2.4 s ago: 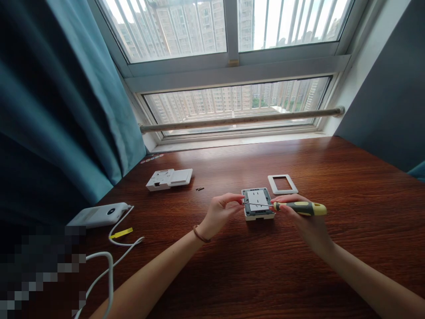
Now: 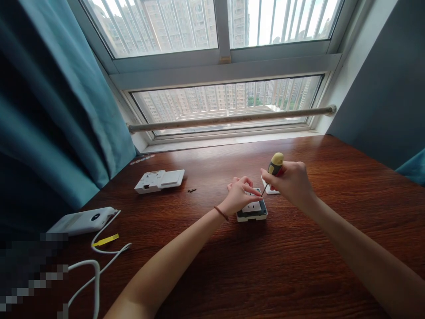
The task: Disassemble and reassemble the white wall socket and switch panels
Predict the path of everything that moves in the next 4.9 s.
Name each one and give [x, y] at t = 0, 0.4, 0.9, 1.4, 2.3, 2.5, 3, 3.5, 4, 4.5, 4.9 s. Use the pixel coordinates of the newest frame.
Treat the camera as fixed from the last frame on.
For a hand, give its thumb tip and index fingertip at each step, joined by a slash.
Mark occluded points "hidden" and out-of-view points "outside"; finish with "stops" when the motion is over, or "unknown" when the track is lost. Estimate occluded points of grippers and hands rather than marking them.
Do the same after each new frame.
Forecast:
left hand: [265, 198]/[261, 196] [261, 199]/[259, 192] [249, 229]/[243, 190] [248, 221]/[243, 191] stops
right hand: [263, 171]/[273, 182] [259, 175]/[270, 184] [259, 179]/[263, 177] [269, 178]/[277, 178] [260, 177]/[262, 171] [268, 185]/[264, 179] [264, 179]/[259, 166] [257, 181]/[268, 176] [269, 177]/[263, 157] [259, 174]/[262, 167] [263, 179]/[270, 178]

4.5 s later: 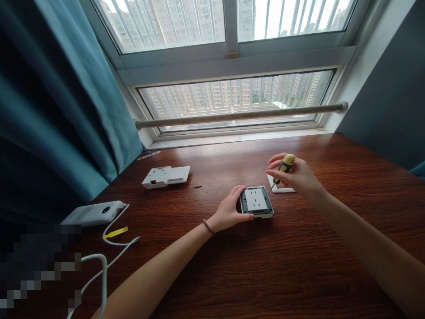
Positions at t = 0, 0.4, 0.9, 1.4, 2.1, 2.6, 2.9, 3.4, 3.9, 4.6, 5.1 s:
right hand: [268, 172]/[270, 165] [271, 178]/[278, 176] [283, 182]/[273, 172] [268, 171]/[271, 163] [268, 173]/[273, 174] [277, 183]/[276, 178] [269, 171]/[277, 172] [279, 185]/[277, 176] [270, 176]/[267, 166] [267, 176]/[266, 167] [268, 175]/[276, 177]

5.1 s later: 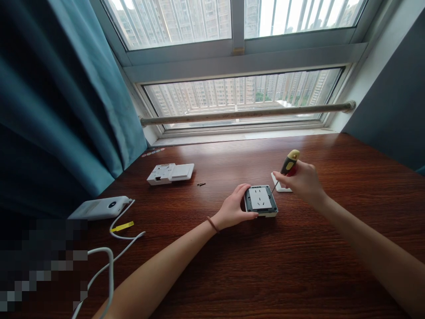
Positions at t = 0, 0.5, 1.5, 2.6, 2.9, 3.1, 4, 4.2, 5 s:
yellow and black screwdriver: [286, 169] [285, 170] [290, 176] [287, 171] [289, 171] [292, 172] [331, 149] [325, 160] [316, 180]
right hand: [274, 173]/[282, 176] [281, 181]/[277, 174] [278, 186]/[279, 181] [275, 180]/[274, 175] [273, 177]/[278, 175] [274, 181]/[271, 171] [303, 154]/[305, 159] unknown

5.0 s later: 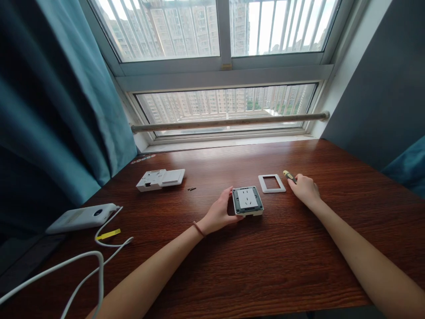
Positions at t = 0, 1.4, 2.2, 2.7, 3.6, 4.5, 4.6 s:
white socket cover frame: [272, 183] [269, 183] [243, 198] [241, 193] [243, 191] [242, 189] [244, 192]
left hand: [243, 219]/[236, 188] [243, 218]/[236, 188] [242, 220]/[243, 193] [237, 201]/[239, 190] [242, 215]/[241, 195] stops
right hand: [289, 179]/[294, 182] [272, 191]/[269, 191] [258, 205]/[249, 198] [256, 217]/[250, 190] [254, 214]/[255, 194] [270, 197]/[253, 192] [268, 192]/[250, 193]

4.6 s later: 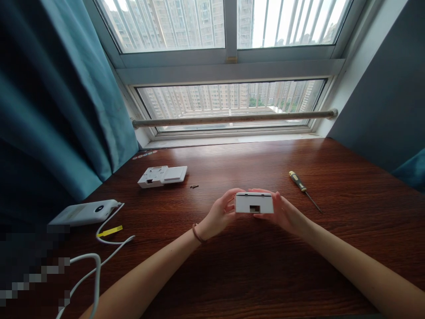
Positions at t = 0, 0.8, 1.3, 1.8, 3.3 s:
white socket cover frame: [254, 193] [256, 196] [255, 197] [255, 191] [252, 202]
left hand: [246, 215]/[245, 194] [247, 209]/[241, 189] [246, 207]/[244, 192] [250, 218]/[248, 193] [243, 205]/[241, 188]
right hand: [276, 193]/[255, 192] [270, 199]/[258, 196] [268, 201]/[255, 196] [264, 213]/[261, 194] [266, 204]/[260, 184]

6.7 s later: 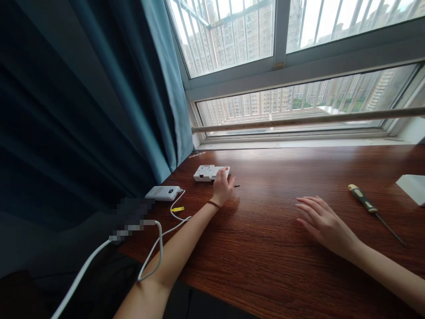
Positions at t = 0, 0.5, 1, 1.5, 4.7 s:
white switch panel: [222, 171] [222, 172] [223, 172] [223, 173] [304, 210]
left hand: [234, 177]/[229, 168] [226, 174]/[214, 169] [230, 178]/[216, 171] [231, 178]/[217, 170] unknown
right hand: [302, 221]/[295, 208] [309, 219]/[302, 206] [309, 220]/[302, 206] [309, 220]/[302, 206] [314, 210]/[308, 202]

